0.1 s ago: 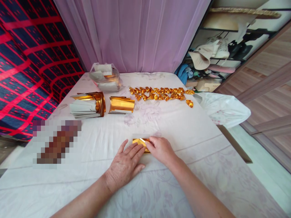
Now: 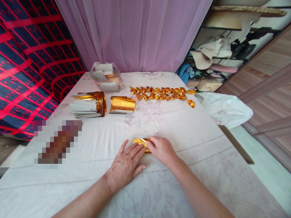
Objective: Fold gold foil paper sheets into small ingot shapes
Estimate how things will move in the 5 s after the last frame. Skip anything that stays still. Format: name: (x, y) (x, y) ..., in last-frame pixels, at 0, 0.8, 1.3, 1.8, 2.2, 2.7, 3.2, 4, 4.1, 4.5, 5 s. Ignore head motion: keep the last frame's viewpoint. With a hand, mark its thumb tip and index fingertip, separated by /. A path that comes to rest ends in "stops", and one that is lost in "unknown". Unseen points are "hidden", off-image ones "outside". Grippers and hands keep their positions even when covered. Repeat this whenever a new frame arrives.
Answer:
right hand: (148, 141)/(151, 147) (151, 142)/(147, 139) (151, 142)/(146, 139) (150, 141)/(146, 138) (153, 141)/(148, 139) (154, 142)/(148, 139) (154, 141)/(148, 138) (152, 138)/(148, 137) (149, 141)/(145, 141) (149, 136)/(146, 136) (149, 136)/(148, 139)

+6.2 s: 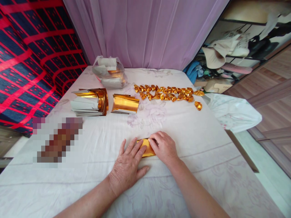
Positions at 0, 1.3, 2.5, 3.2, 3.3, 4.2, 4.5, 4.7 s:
left hand: (149, 167)/(146, 147) (150, 167)/(146, 148) (146, 161)/(144, 149) stops
right hand: (151, 138)/(151, 141) (155, 138)/(152, 136) stops

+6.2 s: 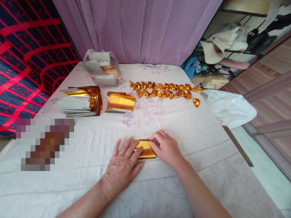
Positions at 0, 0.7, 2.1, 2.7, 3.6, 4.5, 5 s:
gold foil paper sheet: (145, 149) (145, 149) (139, 154) (139, 155) (141, 151) (141, 146) (140, 146)
left hand: (143, 162)/(143, 149) (141, 162)/(142, 149) (130, 147)/(130, 149) (130, 147)/(130, 150) (131, 144)/(132, 148) (132, 139)/(132, 138) (133, 141)/(135, 140)
right hand: (153, 141)/(152, 141) (151, 140)/(151, 144) (149, 146)/(149, 151) (149, 145)/(149, 150) (149, 142)/(148, 145) (149, 139)/(149, 143) (148, 140)/(146, 141)

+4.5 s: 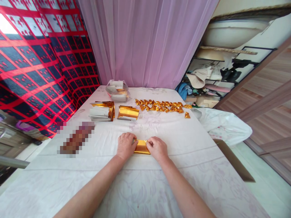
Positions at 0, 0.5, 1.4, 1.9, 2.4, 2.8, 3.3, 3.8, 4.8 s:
left hand: (136, 141)/(136, 140) (137, 142)/(138, 142) (138, 147)/(138, 142) (137, 150)/(138, 142) (138, 151)/(138, 142) (138, 154)/(138, 142) (136, 155)/(138, 143) stops
right hand: (149, 142)/(149, 145) (149, 142)/(146, 144) (147, 147)/(146, 144) (147, 151)/(146, 144) (148, 153)/(146, 144) (148, 155)/(145, 144) (149, 156)/(146, 145) (147, 153)/(146, 145) (150, 155)/(146, 146)

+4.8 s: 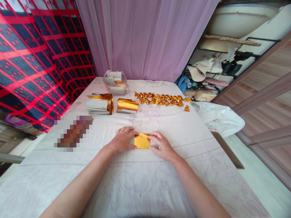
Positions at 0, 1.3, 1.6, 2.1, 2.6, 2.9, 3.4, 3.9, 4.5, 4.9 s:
right hand: (150, 147)/(146, 139) (151, 149)/(149, 146) (155, 147)/(149, 144) (147, 147)/(145, 148) (147, 147)/(145, 149) (148, 148)/(145, 149) (143, 148)/(145, 148) (151, 149)/(145, 148) (145, 148)/(145, 147) (153, 149)/(147, 149)

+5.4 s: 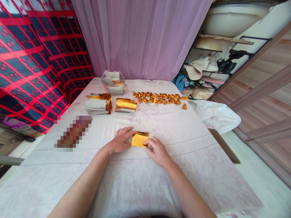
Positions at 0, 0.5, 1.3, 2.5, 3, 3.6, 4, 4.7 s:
left hand: (128, 144)/(137, 133) (134, 147)/(135, 143) (136, 144)/(135, 143) (134, 140)/(134, 141) stops
right hand: (148, 148)/(145, 146) (147, 146)/(144, 146) (145, 146)/(142, 144) (147, 141)/(146, 144) stops

